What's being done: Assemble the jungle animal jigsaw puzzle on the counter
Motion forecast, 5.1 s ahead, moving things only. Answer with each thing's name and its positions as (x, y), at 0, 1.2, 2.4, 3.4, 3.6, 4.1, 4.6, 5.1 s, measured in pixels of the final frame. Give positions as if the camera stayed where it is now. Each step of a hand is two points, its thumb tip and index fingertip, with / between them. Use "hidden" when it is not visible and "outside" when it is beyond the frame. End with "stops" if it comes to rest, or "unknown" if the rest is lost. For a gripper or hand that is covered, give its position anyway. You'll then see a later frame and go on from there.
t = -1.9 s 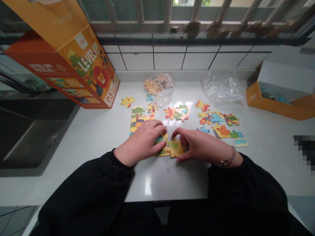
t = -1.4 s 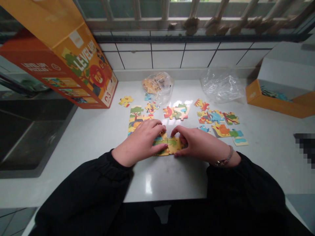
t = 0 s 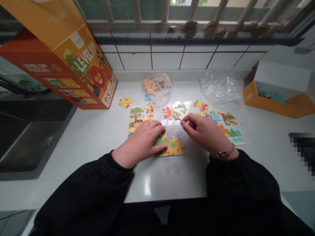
yellow puzzle piece with red spot: (125, 102) (125, 102) (179, 120) (182, 128) (179, 130) (175, 129) stops
left hand: (167, 147)/(167, 134) (130, 111)/(131, 107) (165, 130)/(168, 123) (153, 133)/(152, 133) (154, 132)/(152, 132) (159, 135)/(160, 130) (168, 144)/(171, 140) (166, 141)/(169, 138)
right hand: (182, 124)/(183, 127) (200, 107)/(200, 113) (182, 118)/(181, 118) (181, 123)/(181, 124) (179, 128)/(178, 123) (185, 117)/(186, 113) (181, 119)/(185, 118) (183, 118)/(186, 117)

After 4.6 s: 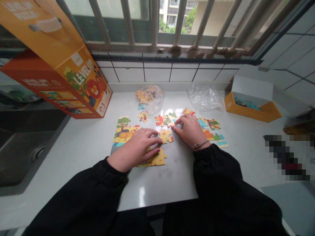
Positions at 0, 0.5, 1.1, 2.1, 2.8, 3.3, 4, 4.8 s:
left hand: (160, 150)/(163, 146) (158, 147)/(161, 144) (159, 146)/(163, 140) (159, 149)/(162, 143) (149, 133)/(148, 125) (156, 117)/(154, 118) (165, 107)/(166, 107) (151, 130)/(151, 132)
right hand: (172, 126)/(176, 125) (174, 125)/(177, 125) (184, 119)/(188, 119) (220, 134)/(222, 131) (215, 132)/(215, 132) (216, 131)/(215, 131) (219, 130)/(218, 129) (203, 130)/(197, 124)

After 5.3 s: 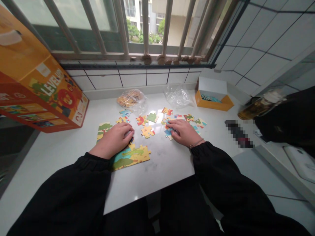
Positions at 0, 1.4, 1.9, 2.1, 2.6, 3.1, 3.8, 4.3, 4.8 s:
right hand: (173, 132)/(166, 127) (168, 123)/(165, 122) (155, 121)/(159, 117) (154, 122)/(156, 120) (155, 121)/(153, 121) (179, 109)/(176, 108) (180, 110)/(178, 109) (187, 107)/(183, 106) (183, 110)/(180, 109)

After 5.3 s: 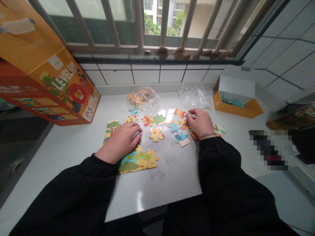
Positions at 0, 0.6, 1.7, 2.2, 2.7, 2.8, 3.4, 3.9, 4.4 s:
puzzle piece with red leaves: (180, 113) (178, 115) (176, 114) (178, 116) (178, 118) (179, 118) (169, 135) (161, 156) (162, 158)
right hand: (187, 115)/(188, 114) (180, 117)/(184, 115) (177, 118)/(177, 109) (174, 119)/(179, 114) (177, 120)/(178, 112) (178, 121)/(180, 112) (166, 133)/(164, 127) (157, 149)/(161, 146) (159, 152)/(162, 150)

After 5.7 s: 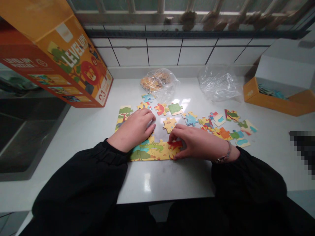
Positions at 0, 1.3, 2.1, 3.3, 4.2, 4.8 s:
yellow and green edge puzzle piece: (160, 151) (160, 151) (149, 153) (144, 156) (143, 153) (143, 153)
puzzle piece with red leaves: (175, 150) (175, 150) (164, 152) (159, 153) stops
assembled jungle puzzle section: (140, 149) (140, 149) (127, 149) (120, 141) (125, 147) (125, 147)
left hand: (155, 125)/(155, 123) (159, 135)/(156, 131) (146, 132)/(141, 135) (159, 145)/(147, 139) (145, 116)/(146, 110) (145, 115)/(139, 113)
right hand: (176, 158)/(172, 144) (223, 96)/(215, 107) (209, 105)/(207, 111) (227, 96)/(218, 106) (245, 92)/(229, 103) (244, 117)/(244, 115)

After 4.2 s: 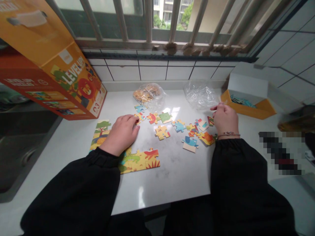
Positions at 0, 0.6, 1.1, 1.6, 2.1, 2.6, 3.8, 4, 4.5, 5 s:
yellow multicolored puzzle piece: (139, 118) (135, 121) (135, 121) (134, 123) (134, 121) (136, 120) (136, 121) (136, 121) (136, 122) (134, 123)
orange and yellow puzzle piece: (207, 138) (207, 138) (207, 138) (207, 138) (207, 138) (207, 138) (206, 138) (206, 138) (188, 146) (165, 154)
left hand: (138, 126)/(140, 120) (139, 125)/(133, 123) (138, 125)/(132, 123) (138, 126)/(132, 126) (137, 124)/(135, 127) (139, 125)/(136, 126) (139, 127)/(137, 126) (140, 127)/(137, 126) (139, 128)/(137, 127) (155, 151)/(152, 149)
right hand: (220, 102)/(210, 111) (223, 122)/(224, 120) (210, 123)/(215, 120) (210, 122)/(211, 121) (171, 161)/(178, 167) (216, 148)/(218, 144) (205, 142)/(211, 138) (205, 143)/(212, 137) (192, 148)/(194, 145) (169, 156)/(166, 155)

